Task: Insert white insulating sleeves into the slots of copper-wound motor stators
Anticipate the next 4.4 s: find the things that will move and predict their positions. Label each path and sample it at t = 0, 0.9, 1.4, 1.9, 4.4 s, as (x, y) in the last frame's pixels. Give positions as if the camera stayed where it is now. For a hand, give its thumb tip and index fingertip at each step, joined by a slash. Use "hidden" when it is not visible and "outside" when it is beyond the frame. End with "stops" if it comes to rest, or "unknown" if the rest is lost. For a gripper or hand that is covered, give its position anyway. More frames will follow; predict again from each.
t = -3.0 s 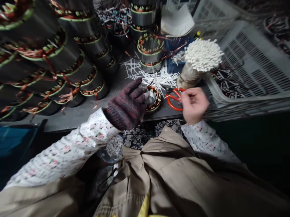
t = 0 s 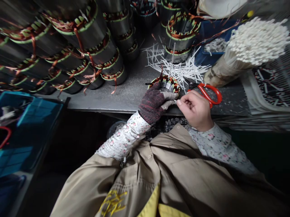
copper-wound motor stator: (166, 89) (164, 92) (165, 92) (164, 93) (148, 89)
red-handled scissors: (205, 93) (205, 93) (197, 97) (198, 101) (199, 92)
white insulating sleeve: (176, 101) (174, 95) hidden hidden hidden
left hand: (174, 100)/(175, 97) (176, 107)/(170, 103) (171, 111)/(164, 101) (169, 112)/(164, 99) (152, 92)/(148, 92)
right hand: (174, 101)/(177, 106) (180, 82)/(181, 90) (199, 98)/(198, 83) (190, 97)/(189, 88) (160, 91)/(159, 92)

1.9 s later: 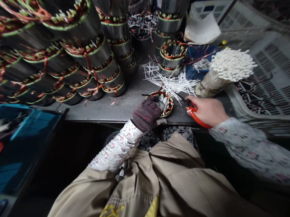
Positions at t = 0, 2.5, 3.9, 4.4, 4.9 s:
copper-wound motor stator: (162, 104) (146, 100) (137, 76) stops
copper-wound motor stator: (173, 54) (173, 54) hidden (170, 102) (164, 104)
red-handled scissors: (192, 110) (192, 103) stops
left hand: (167, 122)/(162, 109) (150, 103)/(146, 103) unknown
right hand: (185, 107)/(184, 99) (157, 101)/(156, 103) (190, 105)/(189, 106) (228, 83)/(229, 83) (260, 106)/(258, 102)

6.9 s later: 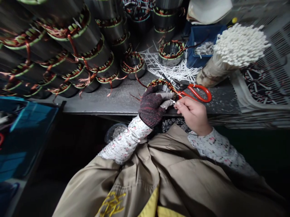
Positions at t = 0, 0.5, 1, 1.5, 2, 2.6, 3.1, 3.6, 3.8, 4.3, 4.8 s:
copper-wound motor stator: (161, 93) (160, 93) (160, 94) (164, 95) (165, 94) (173, 93) (164, 93) (164, 92) (163, 93) (161, 93) (161, 93)
white insulating sleeve: (174, 102) (173, 103) (179, 103) (176, 90) hidden hidden hidden hidden hidden hidden hidden
white insulating sleeve: hidden hidden hidden hidden hidden hidden (194, 102) (172, 103) (175, 102) (173, 104) (169, 104)
left hand: (173, 100)/(173, 95) (172, 101)/(173, 96) (171, 102)/(172, 98) (180, 107)/(174, 88) (162, 105)/(163, 100) (168, 109)/(169, 103) (170, 107)/(167, 101) (171, 102)/(169, 81) (170, 102)/(172, 99) stops
right hand: (177, 102)/(175, 108) (177, 102)/(176, 108) (179, 102)/(179, 112) (190, 76)/(190, 87) (167, 106)/(169, 106) (241, 60)/(242, 65) (193, 128)/(190, 128) (176, 106)/(175, 110) (177, 103)/(174, 106) (176, 104)/(176, 110) (172, 106)/(175, 115)

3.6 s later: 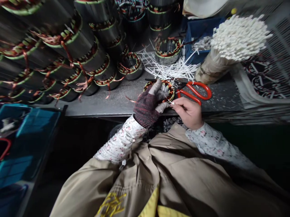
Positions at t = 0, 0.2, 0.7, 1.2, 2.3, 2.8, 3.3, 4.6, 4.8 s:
copper-wound motor stator: (160, 92) (160, 94) (159, 93) (159, 93) (165, 93) (166, 92) (161, 92) stops
white insulating sleeve: (171, 103) (173, 102) (172, 104) (167, 104) hidden hidden (168, 49) stops
white insulating sleeve: hidden hidden hidden hidden hidden hidden hidden (186, 95) (180, 106)
left hand: (169, 102)/(165, 80) (168, 102)/(170, 99) (168, 102)/(172, 98) (167, 104)/(170, 100) (159, 103)/(163, 99) (164, 110)/(164, 104) (169, 103)/(165, 101) (168, 106)/(166, 98) (167, 106)/(167, 88)
right hand: (174, 106)/(173, 110) (175, 102)/(172, 106) (173, 103)/(174, 110) (170, 106)/(173, 115) (172, 107)/(165, 103) (226, 70)/(228, 72) (232, 67)/(236, 65) (190, 123)/(184, 119) (191, 131)/(183, 128)

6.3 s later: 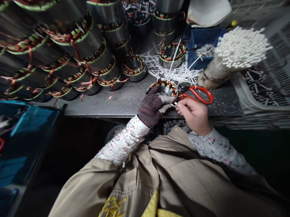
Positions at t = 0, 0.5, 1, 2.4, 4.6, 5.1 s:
copper-wound motor stator: (164, 94) (163, 94) (164, 93) (161, 98) (131, 54) (131, 54)
copper-wound motor stator: (172, 55) (172, 55) (172, 55) (172, 55) (173, 51) outside
red-handled scissors: (194, 95) (194, 95) (194, 95) (192, 106) (200, 98) (198, 101)
white insulating sleeve: (174, 105) (171, 106) (180, 109) hidden hidden hidden
left hand: (172, 104)/(175, 101) (171, 105)/(174, 103) (173, 108)/(166, 106) (166, 116)/(158, 106) (179, 59)/(174, 60) outside/(170, 2)
right hand: (177, 105)/(175, 109) (172, 106)/(175, 112) (195, 104)/(195, 118) (185, 101)/(185, 93) (192, 104)/(190, 99) (192, 103)/(190, 100)

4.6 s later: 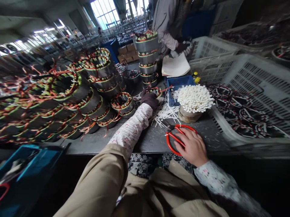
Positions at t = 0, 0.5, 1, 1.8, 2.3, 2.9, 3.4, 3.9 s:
copper-wound motor stator: (154, 96) (141, 79) (142, 100) (142, 144) (147, 140) (145, 141) (145, 141) (142, 143)
white insulating sleeve: hidden hidden hidden (209, 117) (168, 151) (161, 150) (156, 148) (157, 146)
left hand: (161, 100)/(158, 100) (134, 73)/(142, 77) unknown
right hand: (175, 140)/(175, 135) (176, 139)/(175, 135) (193, 126)/(194, 126) (211, 120)/(213, 117) (174, 180)/(172, 180) (171, 163)/(168, 169) (161, 153)/(161, 157) (158, 147)/(159, 152)

